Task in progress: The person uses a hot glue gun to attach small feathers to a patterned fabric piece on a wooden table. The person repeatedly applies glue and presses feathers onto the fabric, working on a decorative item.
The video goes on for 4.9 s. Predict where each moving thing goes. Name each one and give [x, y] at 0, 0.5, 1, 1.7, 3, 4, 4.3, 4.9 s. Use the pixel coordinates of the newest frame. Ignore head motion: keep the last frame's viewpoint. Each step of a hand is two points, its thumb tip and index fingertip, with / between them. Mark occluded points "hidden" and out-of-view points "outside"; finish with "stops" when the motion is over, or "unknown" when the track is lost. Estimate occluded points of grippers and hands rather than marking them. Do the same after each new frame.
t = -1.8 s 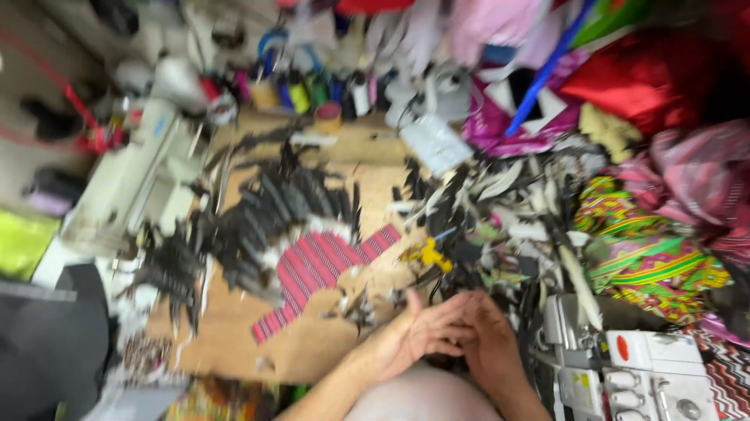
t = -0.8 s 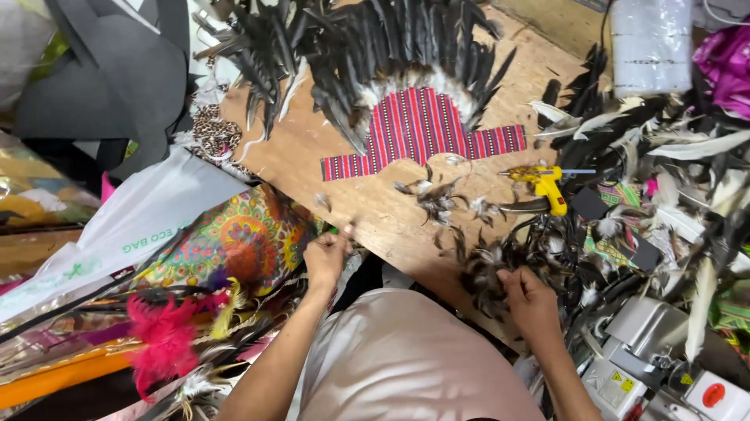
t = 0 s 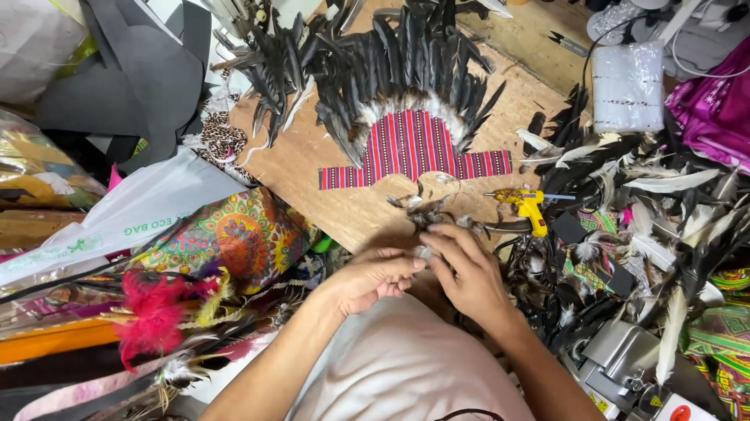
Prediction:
yellow hot glue gun: [525, 203] [525, 203] [523, 195] [399, 136] [373, 126] [456, 167] [485, 181] [506, 209]
small grey-white feather: [422, 254] [434, 249] [355, 195] [355, 155] [357, 156] [358, 152] hidden hidden
left hand: [424, 264]/[419, 263] [441, 252]/[437, 250] [354, 189]/[354, 182] [346, 138]/[346, 137] [355, 143]/[354, 143] [359, 147]/[356, 144] [368, 151]/[377, 157] [380, 200]/[387, 191]
right hand: [431, 252]/[420, 235] [435, 265]/[434, 262] [521, 221]/[537, 212] [394, 144]/[406, 138] [363, 142]/[380, 139] [452, 171]/[457, 175] [480, 183]/[482, 186] [502, 215]/[503, 217]

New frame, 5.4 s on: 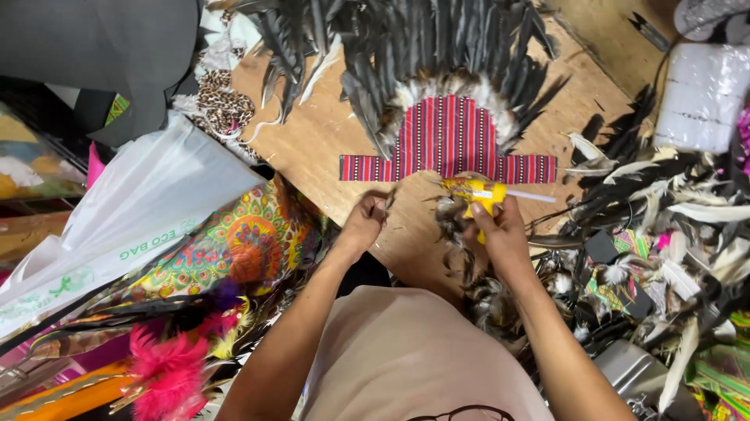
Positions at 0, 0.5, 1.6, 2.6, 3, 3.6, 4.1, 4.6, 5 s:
yellow hot glue gun: [483, 195] [451, 161] [440, 140] [431, 136] [462, 150] [553, 196] [578, 241] [561, 220] [555, 217]
small brown-white feather: [386, 205] [415, 200] [390, 182] [384, 145] [388, 134] hidden hidden hidden hidden
small brown fluffy feather: hidden hidden hidden hidden hidden hidden [455, 199] [490, 227] [495, 213]
left hand: [382, 203]/[390, 209] [419, 205]/[423, 196] [392, 185]/[391, 178] [388, 141]/[384, 139] [390, 139]/[390, 136] [408, 160]/[406, 175] [463, 221]/[455, 201] [486, 229]/[494, 221] [496, 213]/[481, 229]
right hand: [479, 202]/[483, 197] [454, 166]/[450, 167] [436, 147]/[444, 148] [421, 147]/[432, 142] [457, 161]/[464, 158] [548, 197]/[547, 194] [571, 244]/[568, 242] [568, 220]/[544, 214] [559, 226]/[538, 219]

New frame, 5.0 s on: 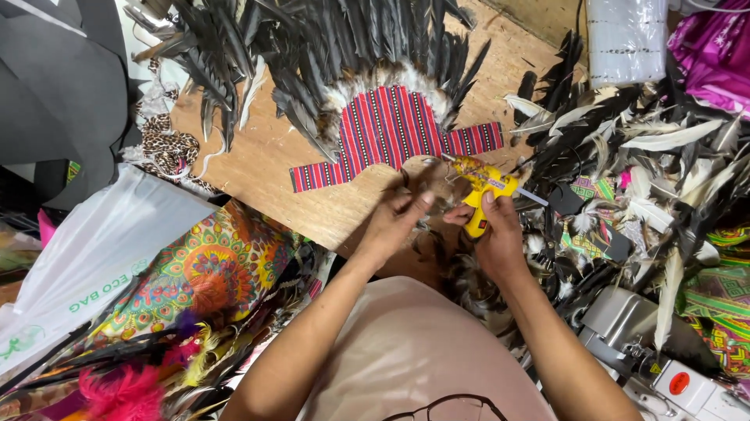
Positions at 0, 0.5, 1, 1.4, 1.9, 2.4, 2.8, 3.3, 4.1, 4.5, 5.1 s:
yellow hot glue gun: [489, 185] [437, 167] [349, 133] [346, 132] [357, 124] [367, 139] [410, 127] [420, 137] [436, 142] [487, 165] [501, 183]
small brown fluffy feather: [431, 194] [369, 182] [318, 161] [321, 150] [311, 164] [343, 182] [323, 152] [330, 143] [316, 138] hidden hidden
left hand: [430, 194]/[425, 212] [366, 178]/[367, 176] [316, 161]/[317, 157] [309, 155]/[309, 151] [302, 161]/[303, 157] [338, 178]/[339, 176] [319, 156]/[317, 152] [335, 150]/[328, 147] [300, 132]/[288, 128] [389, 186]/[388, 183] [413, 184]/[411, 178]
right hand: [492, 192]/[477, 190] [434, 177]/[437, 165] [340, 149]/[354, 143] [335, 148]/[353, 146] [359, 125]/[356, 130] [372, 141]/[355, 146] [416, 130]/[404, 135] [427, 138]/[418, 144] [443, 147]/[431, 151] [493, 170]/[480, 172] [507, 185]/[490, 186]

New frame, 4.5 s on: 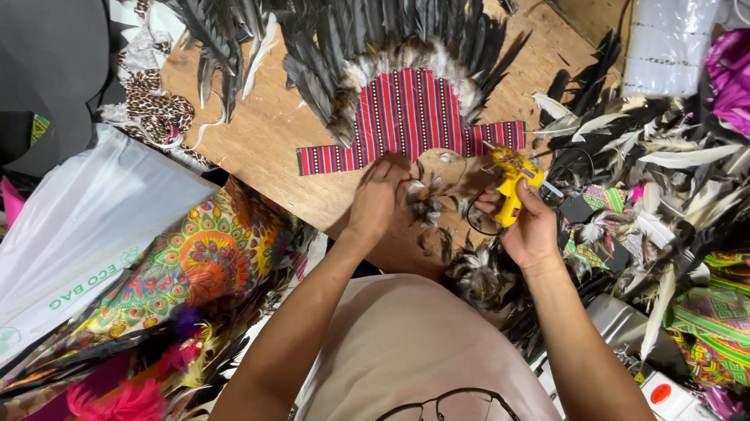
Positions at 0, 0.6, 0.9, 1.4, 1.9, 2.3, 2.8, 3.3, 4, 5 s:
yellow hot glue gun: [517, 175] [530, 197] [512, 191] [473, 180] [412, 155] [375, 141] [371, 139] [391, 142] [449, 165] [577, 246]
small brown feather: hidden [428, 172] [452, 220] [418, 199] [354, 168] [337, 140] [340, 137] [341, 137] [335, 133] [341, 139]
left hand: [406, 183]/[404, 179] [429, 182]/[427, 175] [460, 217]/[451, 217] [409, 224]/[410, 190] [359, 169]/[356, 164] [335, 135]/[334, 135] [342, 140]/[338, 138] [346, 139]/[341, 135] [336, 134]/[322, 126] [346, 141]/[341, 137]
right hand: [523, 182]/[506, 182] [538, 201]/[517, 199] [518, 195]/[495, 180] [482, 183]/[454, 185] [406, 160]/[413, 154] [361, 157]/[378, 150] [359, 158]/[376, 149] [378, 152]/[391, 156] [449, 172]/[455, 171] [576, 250]/[572, 246]

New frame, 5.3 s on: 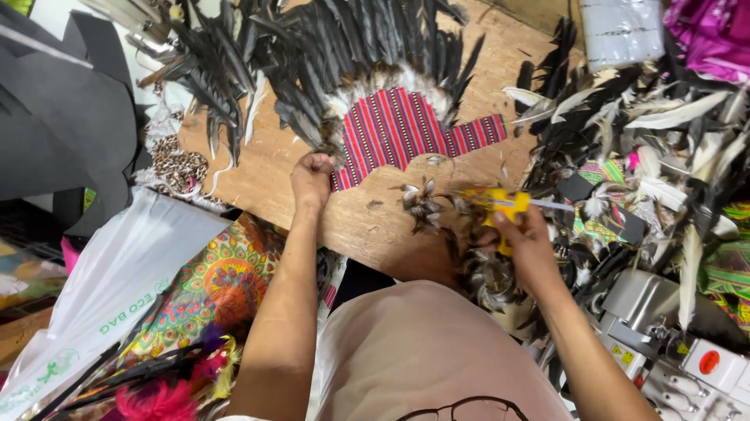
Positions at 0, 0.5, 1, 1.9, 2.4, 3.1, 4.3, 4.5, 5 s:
yellow hot glue gun: [502, 206] [368, 154] [356, 153] [422, 166] [448, 173] [584, 212] [550, 289] [552, 293] [567, 285]
left hand: [335, 160]/[331, 159] [331, 155]/[329, 156] [333, 156]/[332, 157] [340, 161]/[334, 158] [339, 158]/[332, 158] [302, 209]/[303, 209] [332, 162]/[320, 166] [331, 161]/[319, 165] [276, 158]/[278, 156]
right hand: [499, 210]/[503, 204] [363, 164]/[376, 159] [340, 168]/[359, 167] [416, 171]/[427, 166] [443, 179]/[448, 180] [575, 220]/[584, 214] [540, 293]/[546, 292] [541, 299]/[548, 295] [556, 291]/[563, 290]

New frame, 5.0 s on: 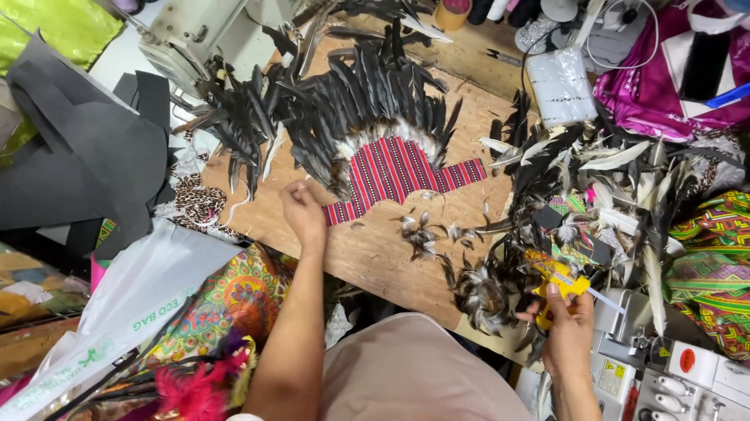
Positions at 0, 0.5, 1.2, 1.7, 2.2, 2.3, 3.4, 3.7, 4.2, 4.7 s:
yellow hot glue gun: [559, 281] [576, 258] [554, 253] [513, 239] [504, 242] [510, 238] [459, 223] [397, 190] [358, 181] [357, 180]
small dark brown feather: hidden hidden hidden [468, 256] [471, 261] [462, 258] [427, 249] [332, 204] [328, 198] [333, 192]
left hand: [300, 185]/[301, 185] [338, 209]/[336, 205] [339, 255]/[340, 260] [465, 248]/[464, 248] [479, 251]/[473, 256] [461, 233]/[453, 241] [428, 250]/[425, 249] [331, 204]/[332, 203] [326, 196]/[325, 198] [330, 194]/[327, 194]
right hand: [551, 287]/[556, 287] [573, 263]/[575, 263] [547, 258]/[555, 262] [523, 246]/[496, 239] [514, 251]/[498, 239] [521, 246]/[500, 239] [459, 227]/[449, 216] [395, 196]/[399, 190] [354, 189]/[366, 190] [355, 190]/[367, 192]

